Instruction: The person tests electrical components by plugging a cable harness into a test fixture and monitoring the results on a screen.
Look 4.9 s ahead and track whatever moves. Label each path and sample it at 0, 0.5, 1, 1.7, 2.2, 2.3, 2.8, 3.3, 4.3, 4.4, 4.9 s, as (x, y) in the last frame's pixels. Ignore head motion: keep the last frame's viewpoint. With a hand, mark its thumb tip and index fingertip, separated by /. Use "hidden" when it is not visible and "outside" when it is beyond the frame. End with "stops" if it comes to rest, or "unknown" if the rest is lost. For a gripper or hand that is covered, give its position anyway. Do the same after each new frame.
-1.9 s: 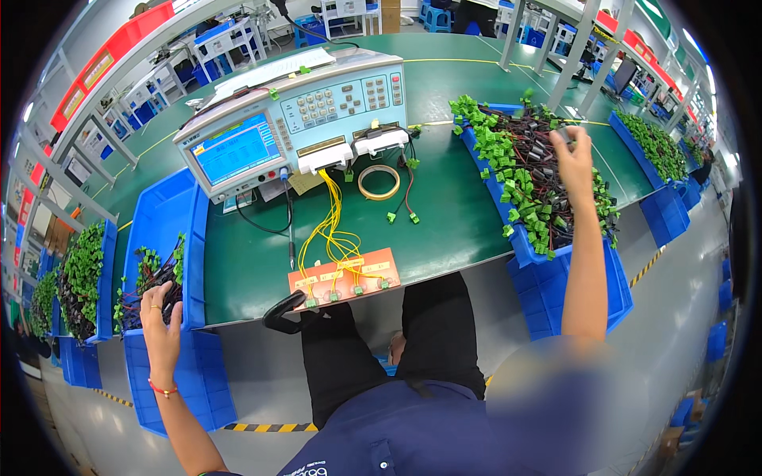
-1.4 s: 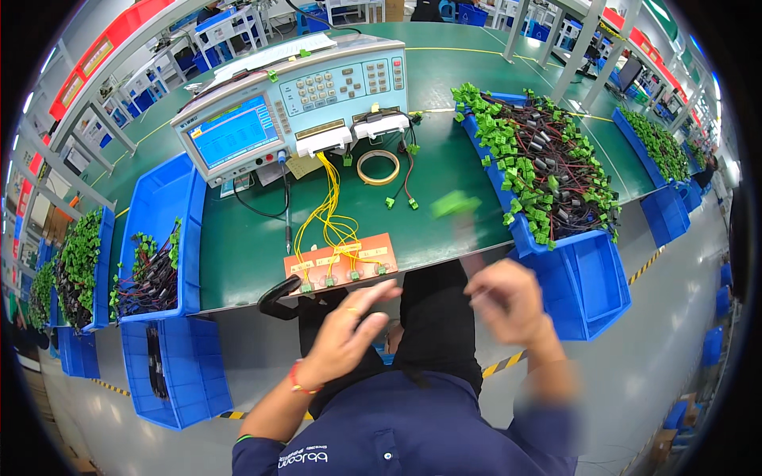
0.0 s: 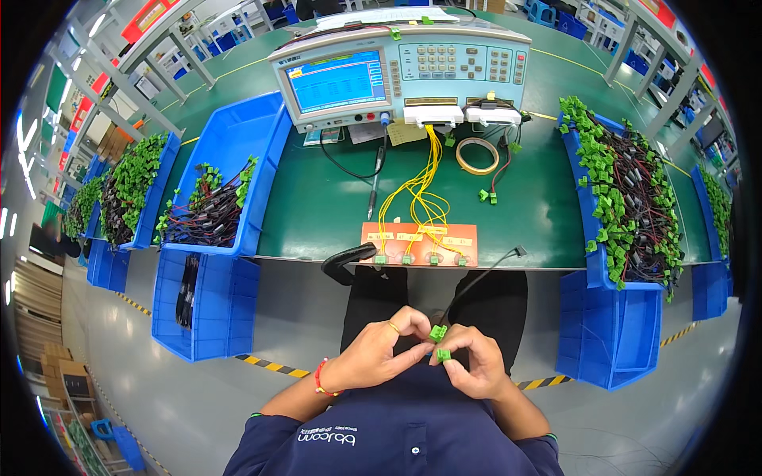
cable harness with green connectors: (445, 324) (401, 328) (391, 315) (391, 311) (397, 326) (397, 327) (402, 309) (413, 314) (402, 306) (403, 301) (390, 287)
left hand: (429, 348)/(432, 331) (393, 320)/(395, 318) (384, 278)/(386, 281) (397, 326)/(399, 315) (411, 337)/(416, 338) (412, 336)/(417, 337) (397, 318)/(385, 291) (426, 319)/(430, 312) (384, 324)/(368, 295) (378, 322)/(359, 294) (410, 343)/(415, 343)
right hand: (444, 362)/(443, 354) (422, 330)/(413, 306) (413, 312)/(402, 308) (406, 276)/(404, 283) (415, 288)/(406, 287) (427, 321)/(419, 312) (442, 338)/(440, 330) (439, 343)/(443, 330) (434, 274)/(418, 287) (435, 275)/(419, 286) (454, 279)/(440, 278)

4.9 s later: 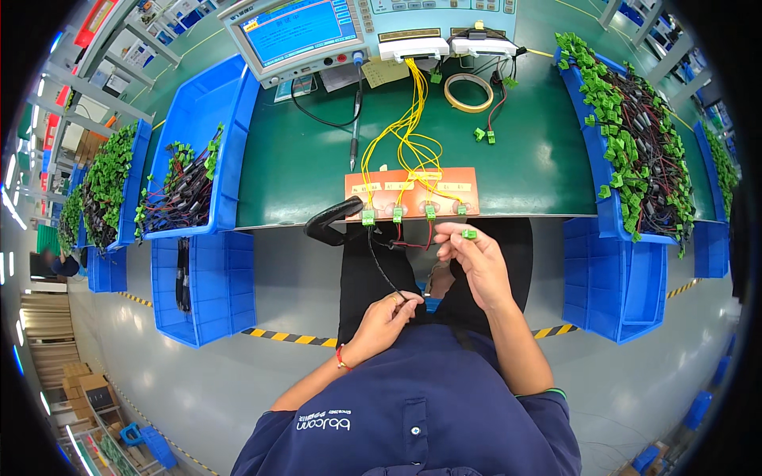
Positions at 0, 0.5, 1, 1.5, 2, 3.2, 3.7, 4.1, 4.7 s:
cable harness with green connectors: (386, 244) (405, 263) (404, 249) (400, 250) (407, 280) (399, 306) (395, 301) (404, 299) (416, 289)
cable harness with green connectors: hidden hidden hidden hidden hidden (636, 109) (663, 112) (699, 137) (479, 273)
left hand: (413, 302)/(419, 302) (426, 308)/(432, 306) (424, 299)/(442, 303) (372, 257)/(369, 245) (390, 228)/(411, 235) (404, 296)/(426, 304) (401, 290)/(421, 297) (414, 289)/(432, 292) (451, 279)/(468, 255)
right hand: (455, 230)/(439, 230) (462, 226)/(461, 249) (451, 288)/(439, 269) (443, 290)/(428, 295) (463, 257)/(454, 248) (627, 97)/(637, 112) (682, 95)/(677, 94) unknown

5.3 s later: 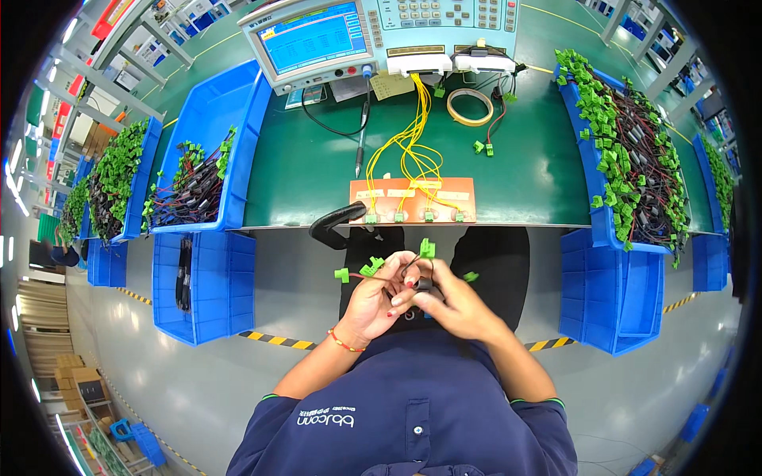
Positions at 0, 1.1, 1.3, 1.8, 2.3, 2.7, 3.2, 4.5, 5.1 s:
cable harness with green connectors: (373, 269) (371, 253) (371, 253) (364, 247) (367, 271) (350, 255) (346, 256) (376, 290) (348, 295)
cable harness with green connectors: (417, 282) (414, 275) (415, 275) (405, 269) (400, 271) (388, 256) (388, 257) (406, 288) (394, 282)
left hand: (388, 258)/(414, 256) (394, 238)/(411, 241) (394, 238)/(411, 239) (386, 233)/(402, 234) (395, 260)/(397, 260) (375, 237)/(377, 243) (369, 238)/(370, 246) (406, 289)/(414, 280) (366, 274)/(373, 268)
right hand: (420, 290)/(418, 265) (422, 314)/(410, 289) (421, 317)/(411, 293) (417, 311)/(407, 284) (399, 310)/(398, 295) (401, 307)/(396, 294) (408, 296)/(393, 299) (445, 258)/(429, 260) (426, 234)/(410, 254)

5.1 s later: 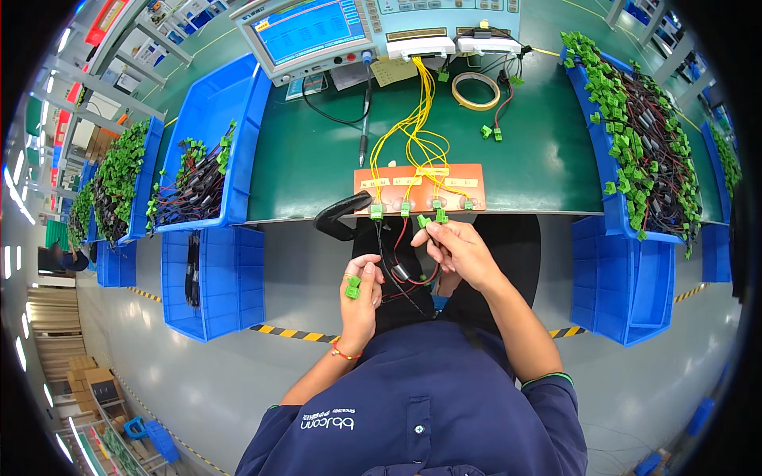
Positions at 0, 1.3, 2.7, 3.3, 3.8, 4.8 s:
cable harness with green connectors: (355, 288) (410, 311) (395, 284) (360, 269) (367, 237) (365, 283)
cable harness with green connectors: (401, 274) (404, 278) (409, 256) (409, 255) (410, 278) (398, 281)
left hand: (373, 266)/(380, 259) (430, 298)/(428, 288) (413, 272)/(417, 281) (379, 253)/(394, 251) (389, 221)/(415, 229) (398, 272)/(417, 280)
right hand: (433, 224)/(417, 245) (451, 234)/(440, 241) (457, 249)/(447, 240) (475, 299)/(454, 302) (492, 270)/(478, 267) (636, 195)/(634, 172)

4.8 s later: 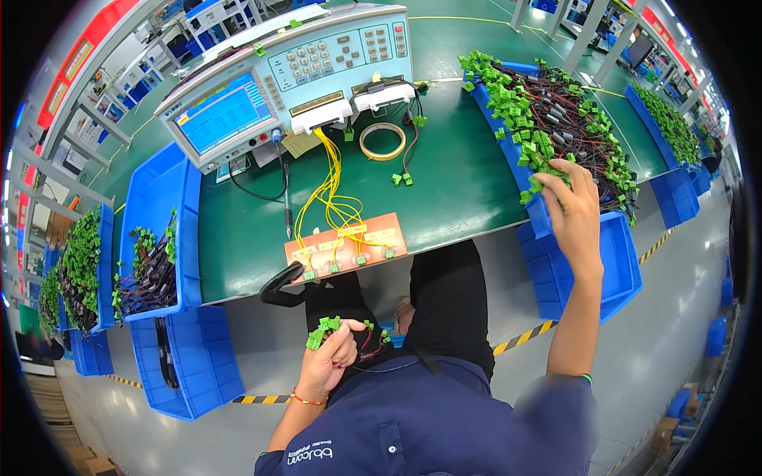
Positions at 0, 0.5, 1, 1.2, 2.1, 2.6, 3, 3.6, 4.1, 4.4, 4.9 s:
cable harness with green connectors: (317, 340) (318, 346) (318, 347) (321, 344) (315, 324) (302, 315) (301, 313) (322, 329) (329, 327) (326, 322) (362, 354)
cable harness with green connectors: (345, 333) (345, 336) (346, 335) (349, 333) (316, 307) (302, 297) (300, 297) (324, 316) (333, 316) (332, 311) (366, 333)
cable harness with green connectors: (562, 181) (612, 191) (601, 124) (640, 112) (356, 303) (344, 311) (342, 313) (348, 313) (360, 322) (360, 312) (356, 305)
left hand: (344, 325)/(362, 328) (335, 324)/(365, 330) (333, 323)/(364, 330) (336, 323)/(366, 326) (329, 301)/(350, 307) (313, 290)/(334, 294) (311, 290)/(331, 292) (347, 316)/(350, 316) (348, 313)/(362, 315) (341, 305)/(360, 305) (378, 329)/(380, 308)
right hand: (555, 193)/(548, 174) (643, 170)/(640, 154) (615, 99)/(603, 85) (668, 137)/(657, 107) (359, 297)/(357, 302) (376, 307)/(362, 301) (349, 293)/(341, 296) (345, 282)/(336, 283) (369, 329)/(363, 300) (399, 345)/(391, 324) (412, 309)/(407, 305)

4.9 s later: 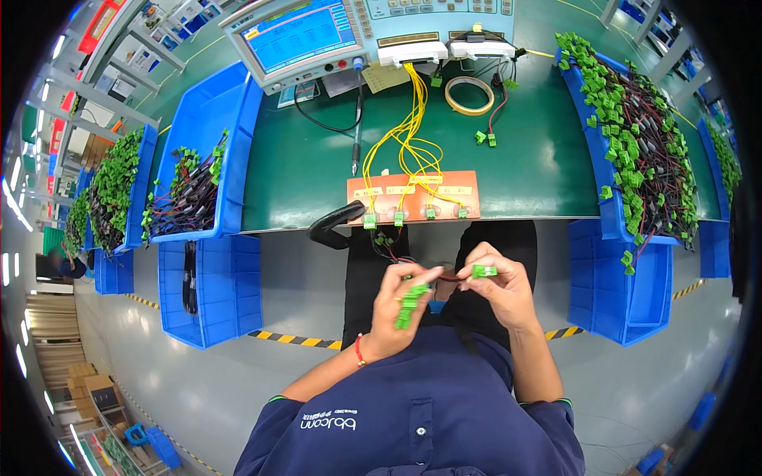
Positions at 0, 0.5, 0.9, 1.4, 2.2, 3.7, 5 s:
cable harness with green connectors: (405, 317) (392, 294) (391, 286) (382, 303) (417, 301) (371, 282) (352, 250)
cable harness with green connectors: (414, 295) (404, 277) (399, 266) (389, 282) (430, 283) (378, 268) (356, 233)
cable harness with green connectors: (411, 262) (406, 264) (410, 261) (401, 265) (405, 264) (412, 280) (404, 283)
left hand: (427, 293)/(435, 271) (421, 280)/(427, 289) (414, 267)/(418, 266) (408, 280)/(416, 277) (439, 286)/(444, 277) (396, 267)/(412, 271) (377, 232)/(396, 242)
right hand: (470, 279)/(465, 273) (446, 257)/(430, 251) (433, 235)/(427, 239) (436, 232)/(430, 237) (450, 245)/(438, 238) (441, 285)/(416, 275) (442, 246)/(422, 246)

